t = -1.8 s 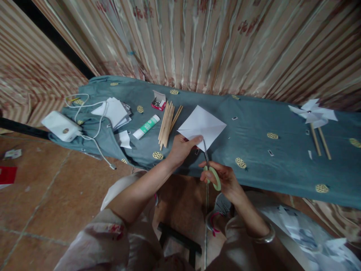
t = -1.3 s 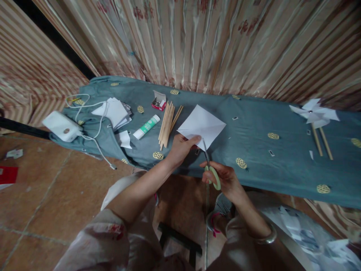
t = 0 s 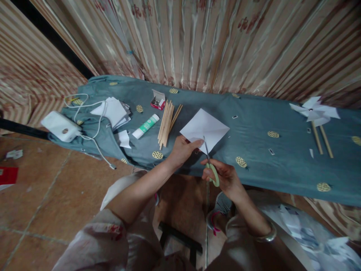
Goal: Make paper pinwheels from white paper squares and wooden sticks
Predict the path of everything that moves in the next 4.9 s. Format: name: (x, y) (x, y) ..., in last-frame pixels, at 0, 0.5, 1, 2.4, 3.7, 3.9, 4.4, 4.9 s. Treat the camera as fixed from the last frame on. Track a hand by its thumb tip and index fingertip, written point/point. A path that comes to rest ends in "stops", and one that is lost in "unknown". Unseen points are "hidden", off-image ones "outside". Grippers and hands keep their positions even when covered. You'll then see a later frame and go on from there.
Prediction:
white paper square with diagonal cuts: (204, 130) (205, 131) (205, 132) (201, 128) (219, 150) (222, 147) (230, 143) (229, 137)
green-handled scissors: (209, 162) (209, 161) (209, 162) (207, 165) (244, 137) (249, 135) (260, 135) (259, 135)
left hand: (204, 141)/(202, 142) (206, 142)/(202, 143) (206, 142)/(202, 142) (203, 138)/(200, 136) (215, 155)/(213, 157) (214, 153)/(214, 154) (211, 149)/(208, 154) (227, 155)/(221, 155)
right hand: (204, 169)/(201, 167) (203, 169)/(202, 166) (203, 169)/(202, 166) (202, 171)/(199, 168) (228, 141)/(235, 137) (232, 139)/(238, 136) (242, 137)/(249, 134) (240, 136)/(247, 136)

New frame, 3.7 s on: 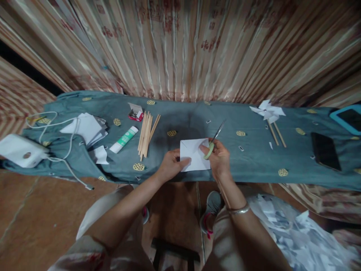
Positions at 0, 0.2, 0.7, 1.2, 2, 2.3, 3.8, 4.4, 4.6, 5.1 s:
white paper square with diagonal cuts: (195, 154) (197, 152) (203, 147) (202, 142) (175, 131) (176, 132) (178, 134) (180, 135) stops
green-handled scissors: (214, 140) (217, 139) (226, 137) (225, 137) (189, 165) stops
left hand: (191, 160)/(191, 162) (191, 158)/(191, 159) (187, 155)/(185, 160) (200, 158)/(197, 159) (168, 135)/(172, 136) (169, 134)/(172, 137) (171, 135)/(174, 138) (173, 136)/(176, 141) stops
right hand: (200, 146)/(207, 141) (203, 143)/(209, 140) (212, 141)/(218, 137) (210, 140)/(216, 139) (186, 172)/(182, 172) stops

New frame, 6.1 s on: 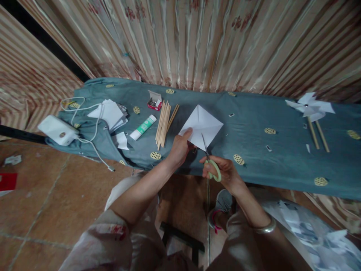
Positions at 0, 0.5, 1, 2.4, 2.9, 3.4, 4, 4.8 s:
white paper square with diagonal cuts: (201, 127) (194, 124) (209, 151) (198, 128) (199, 129) (200, 130) stops
green-handled scissors: (209, 158) (223, 160) (237, 143) (209, 165) stops
left hand: (193, 128)/(195, 132) (187, 124)/(188, 125) (206, 144)/(202, 150) (200, 135)/(196, 125) (201, 137)/(197, 127) (202, 138)/(198, 128) (201, 137)/(200, 132) (201, 140)/(199, 137)
right hand: (203, 164)/(201, 165) (222, 164)/(215, 165) (224, 151)/(227, 146) (204, 172)/(199, 171) (203, 171)/(199, 170) (203, 171)/(200, 171) (203, 171)/(201, 171) (204, 171)/(203, 170)

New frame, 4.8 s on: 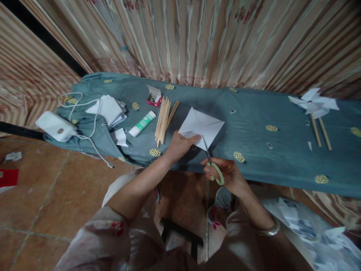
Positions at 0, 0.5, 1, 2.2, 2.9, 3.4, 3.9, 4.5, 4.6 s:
white paper square with diagonal cuts: (201, 128) (201, 127) (203, 128) (199, 127) (203, 136) (200, 131) stops
green-handled scissors: (210, 161) (210, 161) (210, 160) (212, 165) (233, 138) (230, 136) (230, 135) stops
green and white glue stick: (142, 123) (142, 123) (142, 123) (142, 123) (142, 123) (142, 123) (141, 124) (175, 127) (191, 139)
white glue stick cap: (133, 132) (133, 132) (133, 132) (133, 132) (133, 132) (133, 132) (145, 134) (164, 138) (178, 146)
left hand: (201, 137)/(199, 134) (201, 137)/(199, 134) (202, 138)/(199, 136) (201, 134)/(199, 130) (202, 143)/(201, 136) (172, 121)/(172, 115) (140, 130)/(138, 123) (172, 136)/(172, 133) (190, 145)/(189, 143)
right hand: (204, 168)/(203, 167) (202, 169)/(203, 166) (202, 170)/(203, 166) (204, 176)/(205, 170) (232, 145)/(238, 141) (233, 140)/(235, 138) (232, 140)/(235, 135) (218, 142)/(217, 137) (207, 147)/(203, 141)

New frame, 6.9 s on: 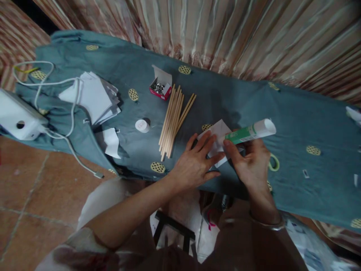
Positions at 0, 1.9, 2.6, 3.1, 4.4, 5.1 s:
green and white glue stick: (249, 132) hidden (233, 139) (236, 140) (243, 130) (237, 136)

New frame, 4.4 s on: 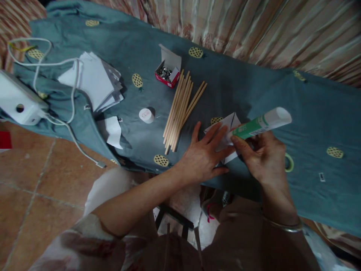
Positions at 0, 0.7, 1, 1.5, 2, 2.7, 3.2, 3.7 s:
green and white glue stick: (259, 125) (252, 131) (258, 133) (258, 128) (293, 127) (314, 154) (291, 171) (286, 169)
white glue stick cap: (146, 115) (146, 115) (146, 115) (146, 115) (146, 115) (144, 114) (176, 129) (229, 159)
left hand: (228, 171)/(233, 148) (228, 171)/(233, 148) (228, 170)/(234, 148) (228, 171)/(234, 147) (227, 172)/(232, 149) (150, 119)/(143, 101) (181, 136)/(176, 123) (244, 177)/(231, 155)
right hand: (232, 138)/(237, 135) (230, 144)/(235, 139) (232, 145)/(237, 138) (232, 141)/(236, 133) (259, 134)/(257, 127) (296, 152)/(282, 149) (286, 172)/(278, 164) (299, 173)/(286, 165)

